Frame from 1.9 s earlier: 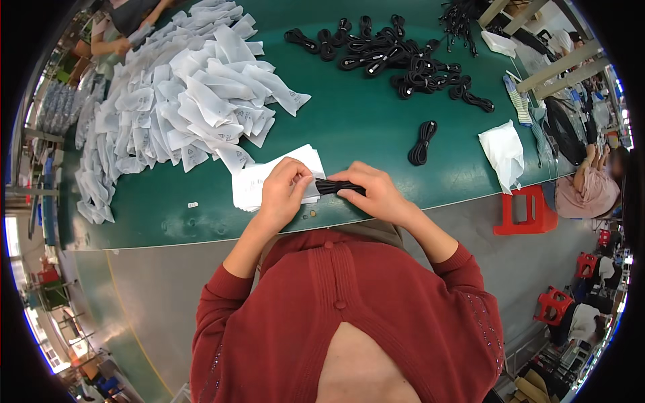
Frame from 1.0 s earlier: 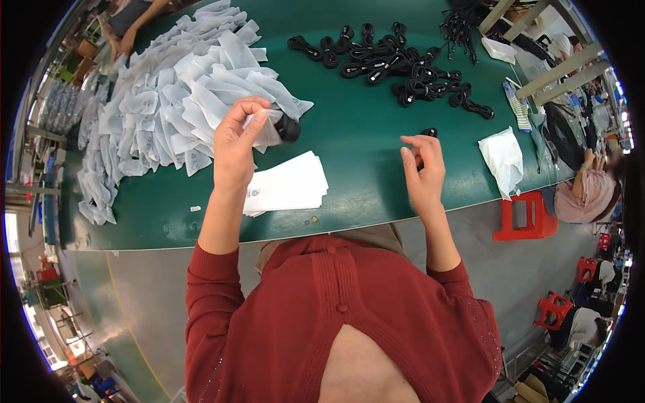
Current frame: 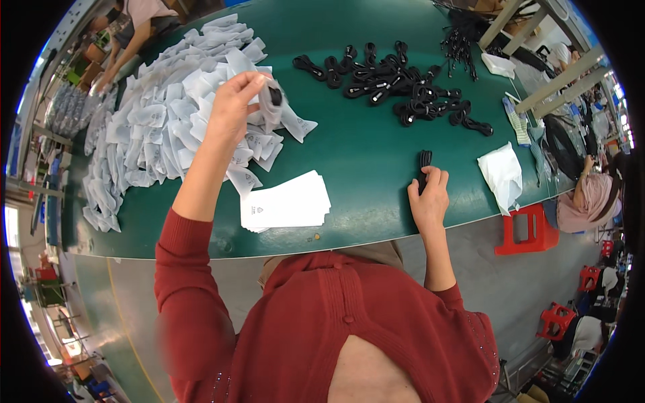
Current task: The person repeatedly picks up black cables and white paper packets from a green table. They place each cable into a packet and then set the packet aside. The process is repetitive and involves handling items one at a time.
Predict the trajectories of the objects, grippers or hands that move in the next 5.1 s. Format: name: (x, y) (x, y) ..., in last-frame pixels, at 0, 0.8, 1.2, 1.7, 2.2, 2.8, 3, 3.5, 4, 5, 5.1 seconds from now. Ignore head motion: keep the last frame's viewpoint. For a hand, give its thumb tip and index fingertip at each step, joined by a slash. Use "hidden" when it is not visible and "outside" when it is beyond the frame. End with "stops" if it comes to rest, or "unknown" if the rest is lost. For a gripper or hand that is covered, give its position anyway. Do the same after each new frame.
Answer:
coiled black cable: (424, 169) (365, 184) (345, 208) (350, 214) hidden hidden hidden hidden hidden hidden hidden
coiled black cable: (309, 68) (309, 68) (309, 68) (309, 68) (309, 68) (309, 68) (316, 72) (333, 131) (375, 184) (340, 204) (343, 210)
coiled black cable: hidden hidden hidden hidden hidden hidden hidden (406, 155) (401, 169) stops
bunch of black cables: (405, 86) (405, 86) (405, 86) (405, 86) (405, 86) (411, 89) (413, 92) (422, 111) (429, 105) stops
white paper packet: hidden (269, 204) (313, 207) (282, 187) (240, 92) (230, 83) (228, 71) (231, 67) stops
pile of filled white packets: (176, 121) (176, 121) (176, 121) (176, 121) (176, 121) (178, 102) (177, 104) (182, 116) stops
left hand: (254, 75)/(264, 75) (318, 212)/(316, 203) (311, 200)/(308, 200) (324, 209)/(322, 206) (206, 82)/(208, 75) (278, 131)/(283, 107) (267, 117)/(270, 96) (291, 204)/(297, 152) (300, 211)/(295, 184) (308, 192)/(305, 191) (311, 196)/(308, 194)
right hand: (416, 182)/(425, 170) (376, 188)/(372, 175) (350, 213)/(346, 195) (349, 199)/(339, 202) (355, 160)/(349, 148) (314, 90)/(309, 68) (322, 96)/(318, 74) (346, 149)/(341, 132) (363, 187)/(376, 171) (357, 210)/(352, 197) (357, 206)/(349, 196)

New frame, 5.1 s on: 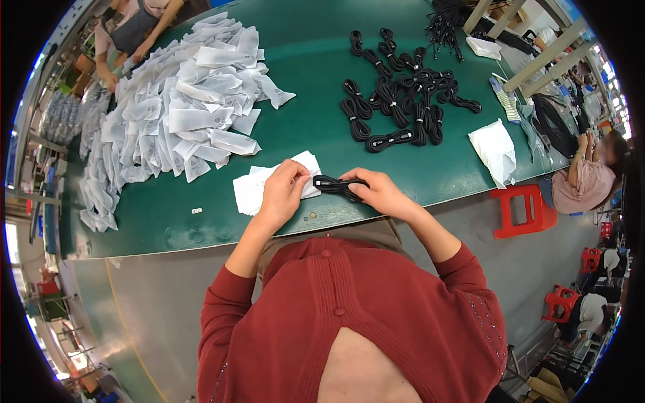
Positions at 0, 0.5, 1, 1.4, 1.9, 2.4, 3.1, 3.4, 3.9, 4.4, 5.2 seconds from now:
coiled black cable: (339, 186) (340, 181) (337, 176) (332, 185) (338, 183) (345, 173) (355, 153) (326, 153) (329, 148) (354, 153) (345, 184)
white paper packet: (307, 179) (306, 177) (307, 178) (274, 160) (277, 161) (303, 173) (305, 172) (306, 178) (310, 176) (271, 172) (271, 172)
right hand: (352, 183)/(344, 175) (350, 181)/(342, 178) (353, 186)/(346, 171) (352, 190)/(338, 179) (346, 188)/(337, 175) (359, 177)/(352, 164) (352, 170)/(348, 157) (321, 183)/(326, 169) (327, 173)/(328, 163) (358, 165)/(358, 147) (343, 180)/(339, 171)

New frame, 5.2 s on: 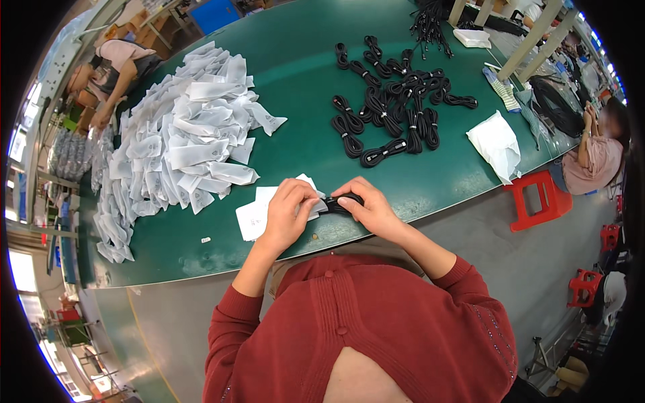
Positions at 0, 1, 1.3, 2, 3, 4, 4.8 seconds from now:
coiled black cable: (384, 152) (380, 156) (365, 158) (333, 208) hidden hidden hidden
coiled black cable: (348, 137) (348, 137) (348, 137) (348, 137) (337, 137) (322, 202) (321, 186)
white paper packet: (270, 198) (226, 150) stops
white paper packet: hidden (281, 207) (302, 197) (307, 212) (239, 127) stops
white paper packet: hidden hidden hidden hidden (262, 214) (302, 203) (295, 203)
left hand: (312, 198)/(312, 197) (182, 117)/(181, 113) (303, 204)/(299, 190) (308, 205)/(305, 204) (311, 199)/(304, 192) (299, 197)/(297, 195) (284, 195)/(281, 192)
right hand: (340, 199)/(336, 190) (399, 165)/(395, 149) (380, 168)/(381, 156) (345, 204)/(343, 196) (351, 152)/(354, 140) (343, 208)/(331, 197) (342, 192)/(332, 178)

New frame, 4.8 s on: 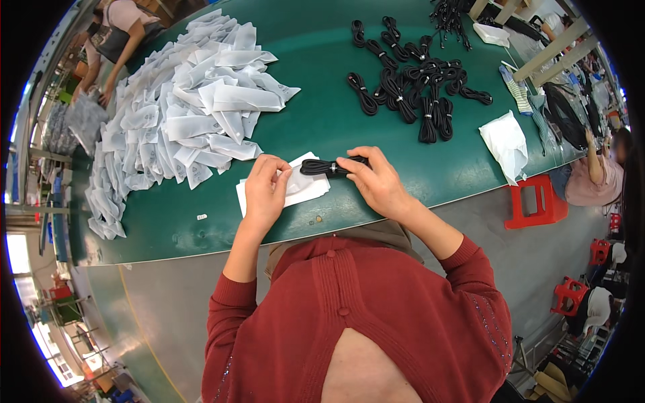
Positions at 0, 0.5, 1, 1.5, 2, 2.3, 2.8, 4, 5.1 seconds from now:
coiled black cable: (332, 167) (345, 166) (346, 176) (340, 186) hidden hidden hidden hidden hidden
coiled black cable: (362, 94) (362, 94) (362, 94) (362, 94) (360, 86) (350, 113) (337, 180) hidden hidden
coiled black cable: hidden hidden hidden hidden hidden (374, 92) (374, 92) (352, 131) hidden
white paper packet: (298, 181) (307, 177) (309, 180) (268, 173) (234, 96) (244, 88) (244, 88) (244, 88) hidden
white paper packet: hidden hidden hidden hidden (285, 186) (261, 191) (312, 183) (241, 118) hidden
white paper packet: hidden hidden hidden hidden hidden hidden hidden (262, 191) (252, 139)
left hand: (288, 173)/(285, 169) (307, 186)/(304, 182) (308, 182)/(304, 179) (315, 180)/(312, 179) (201, 107)/(197, 99) (316, 186)/(314, 172) (310, 180)/(307, 179) (311, 185)/(308, 178) (220, 118)/(224, 115)
right hand: (350, 174)/(342, 159) (365, 174)/(359, 161) (365, 182)/(360, 170) (343, 182)/(341, 177) (360, 102)/(367, 88) (355, 123)/(360, 113) (353, 185)/(342, 171) (357, 139)/(356, 124) (370, 125)/(381, 102)

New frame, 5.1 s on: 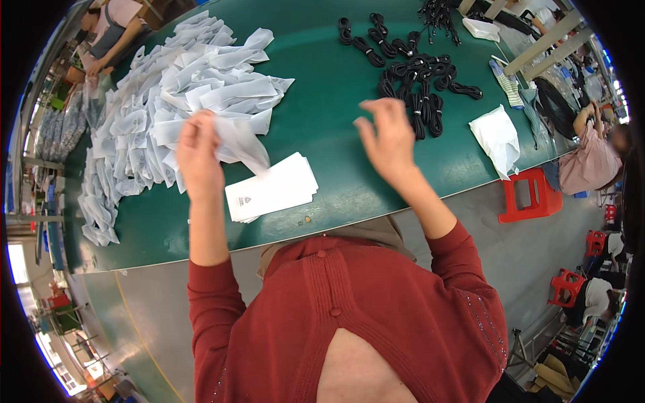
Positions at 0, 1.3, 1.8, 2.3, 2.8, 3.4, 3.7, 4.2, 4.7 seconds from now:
coiled black cable: hidden (325, 190) (267, 121) hidden hidden hidden hidden hidden hidden
coiled black cable: (417, 116) (417, 116) (417, 116) (417, 117) (375, 140) (321, 186) (320, 185) (325, 187) (317, 182)
white paper packet: (272, 187) (262, 172) (254, 130) (266, 128) (215, 108) stops
white paper packet: hidden hidden (276, 186) (276, 186) (250, 194) (299, 189) (297, 188) (303, 192) (298, 187)
left hand: (206, 121)/(210, 118) (306, 187)/(303, 185) (250, 120)/(251, 120) (238, 103)/(248, 101) (303, 193)/(300, 180) (300, 182)/(297, 181) (291, 180)/(290, 178) (302, 185)/(301, 184) (297, 183)/(293, 181)
right hand: (358, 124)/(368, 100) (323, 188)/(322, 179) (391, 124)/(392, 111) (410, 136)/(425, 121) (387, 154)/(389, 143) (352, 193)/(340, 184) (353, 194)/(340, 185) (333, 183)/(337, 182) (332, 192)/(330, 182)

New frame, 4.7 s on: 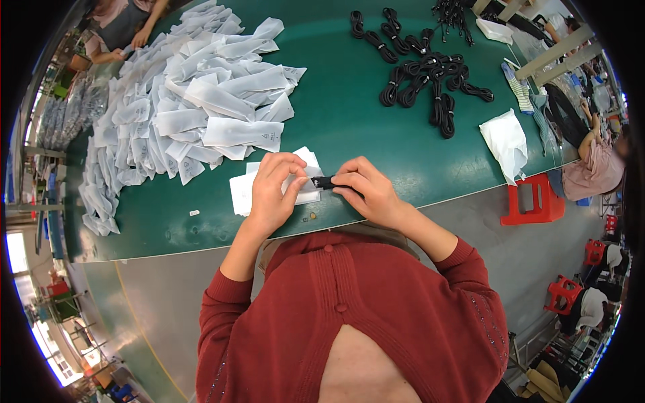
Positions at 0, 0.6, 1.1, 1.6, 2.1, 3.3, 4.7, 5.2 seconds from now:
coiled black cable: (390, 87) (392, 90) (391, 112) (333, 177) (337, 186) (338, 187) (318, 171) hidden
coiled black cable: (411, 92) (411, 92) (411, 92) (411, 92) (411, 92) (411, 92) (411, 92) (390, 83)
white paper packet: (305, 183) (217, 95) (194, 139) stops
white paper packet: hidden (277, 183) (256, 186) (305, 179) (264, 169) (271, 166) (301, 183) (228, 110)
left hand: (303, 178)/(300, 176) (178, 96)/(182, 86) (310, 186)/(309, 179) (303, 176)/(298, 174) (308, 181)/(306, 179) (295, 189)/(293, 188) (295, 163)/(294, 164) (291, 172)/(286, 159)
right hand: (338, 188)/(337, 178) (387, 92)/(396, 80) (397, 125)/(402, 111) (344, 186)/(336, 167) (337, 174)/(338, 176) (354, 168)/(345, 187) (314, 186)/(320, 167) (373, 96)/(383, 85)

